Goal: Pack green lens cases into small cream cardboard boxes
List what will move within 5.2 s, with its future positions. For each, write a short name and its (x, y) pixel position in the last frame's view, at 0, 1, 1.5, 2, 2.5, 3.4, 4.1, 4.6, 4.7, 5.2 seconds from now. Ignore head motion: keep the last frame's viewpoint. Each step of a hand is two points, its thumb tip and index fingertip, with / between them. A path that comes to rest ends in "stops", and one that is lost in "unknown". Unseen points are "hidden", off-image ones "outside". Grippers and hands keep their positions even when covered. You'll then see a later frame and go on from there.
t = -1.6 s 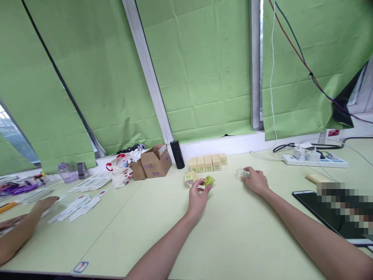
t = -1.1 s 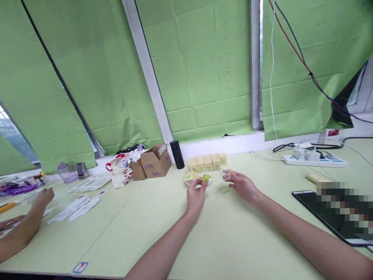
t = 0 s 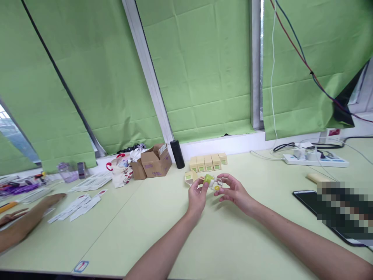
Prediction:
green lens case: (208, 180) (213, 185) (214, 185) (215, 184) (215, 184) (219, 180) (219, 181) (219, 187) stops
left hand: (208, 181)/(207, 179) (216, 187)/(212, 181) (216, 187)/(211, 180) (216, 189)/(210, 180) (215, 189)/(212, 181) (206, 183)/(205, 180) (197, 182)/(198, 177) (195, 175)/(184, 170) (197, 175)/(186, 169) (195, 179)/(189, 169)
right hand: (219, 190)/(219, 179) (216, 193)/(215, 182) (216, 194)/(216, 182) (218, 188)/(219, 177) (218, 187)/(217, 180) (224, 180)/(222, 174) (221, 186)/(221, 174) (224, 194)/(220, 184) stops

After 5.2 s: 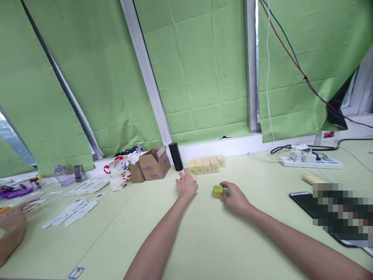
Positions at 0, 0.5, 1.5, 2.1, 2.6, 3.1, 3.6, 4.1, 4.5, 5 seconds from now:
small cream cardboard box: (192, 178) (191, 175) (215, 181) (207, 191) (204, 193) hidden (200, 184) (202, 184) stops
left hand: (194, 182)/(187, 172) (192, 181)/(189, 170) (207, 191)/(200, 176) (208, 195)/(205, 186) (213, 200)/(203, 183) (202, 187)/(194, 177) (203, 186)/(198, 180) (202, 186)/(201, 180) (210, 194)/(208, 183) (210, 191)/(208, 183)
right hand: (223, 197)/(220, 185) (221, 188)/(219, 180) (220, 187)/(220, 175) (225, 189)/(220, 177) (225, 188)/(221, 176) (223, 191)/(218, 179) (222, 194)/(214, 183) (222, 193)/(213, 184) stops

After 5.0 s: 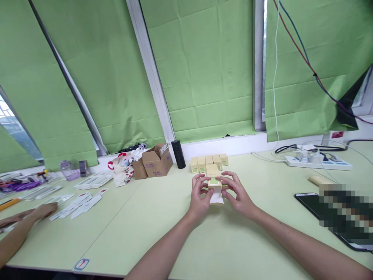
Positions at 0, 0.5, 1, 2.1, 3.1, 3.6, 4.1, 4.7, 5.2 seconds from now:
small cream cardboard box: (214, 180) (215, 181) (216, 182) (214, 180) (213, 180) (214, 179) (214, 179) (211, 174) (207, 177)
right hand: (223, 190)/(217, 180) (222, 189)/(217, 180) (222, 185)/(218, 179) (222, 189)/(217, 179) (220, 192)/(216, 182) (221, 190)/(217, 182) (221, 189)/(217, 183) (219, 191)/(213, 182) (218, 199)/(210, 185)

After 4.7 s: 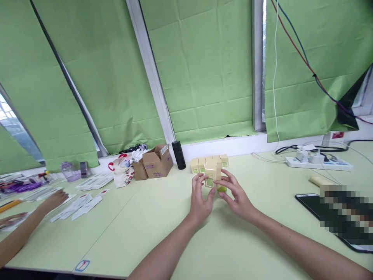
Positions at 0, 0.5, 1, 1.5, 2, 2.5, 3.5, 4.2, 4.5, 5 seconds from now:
green lens case: (222, 189) (222, 189) (222, 189) (221, 190) (223, 189) (224, 188) (220, 180) (219, 187) (218, 190) (216, 193)
clear plastic container: hidden (221, 194) (221, 194) (221, 194) (223, 193) (224, 192) (219, 184) (218, 191) (217, 193) hidden
small cream cardboard box: (212, 175) (207, 178) (208, 190) (209, 193) (211, 194) (213, 196) (218, 201) stops
left hand: (213, 189)/(209, 178) (209, 184)/(203, 176) (208, 191)/(203, 184) (204, 185)/(200, 181) (203, 185)/(203, 179) (202, 192)/(205, 181) (209, 194)/(212, 183) stops
right hand: (219, 192)/(214, 183) (219, 200)/(211, 186) (226, 193)/(220, 183) (226, 193)/(221, 186) (229, 192)/(224, 187) (228, 191)/(225, 188) (224, 184)/(221, 176) (224, 191)/(219, 185) (224, 195)/(219, 189) (221, 191)/(219, 194)

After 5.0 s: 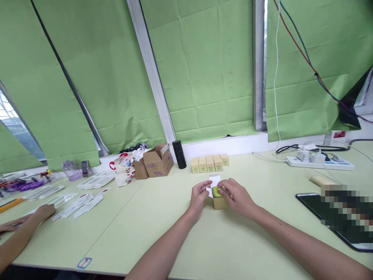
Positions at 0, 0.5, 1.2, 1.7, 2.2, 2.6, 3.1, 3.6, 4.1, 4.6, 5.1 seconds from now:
left hand: (209, 194)/(213, 183) (210, 194)/(213, 183) (210, 193)/(213, 183) (209, 188)/(212, 183) (214, 190)/(212, 183) (217, 190)/(212, 184) stops
right hand: (221, 190)/(219, 193) (220, 188)/(219, 192) (220, 190)/(217, 196) (232, 183)/(224, 181) (229, 189)/(225, 181) (229, 190)/(226, 181) (225, 190)/(224, 181) (220, 188)/(222, 181) (220, 189)/(222, 181) (220, 189)/(222, 181) (223, 185)/(221, 180)

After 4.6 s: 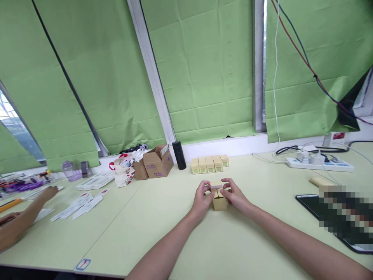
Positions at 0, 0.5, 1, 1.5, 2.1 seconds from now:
right hand: (219, 190)/(221, 182) (223, 186)/(221, 181) (221, 192)/(221, 191) (224, 195)/(223, 196) (225, 199)/(224, 198)

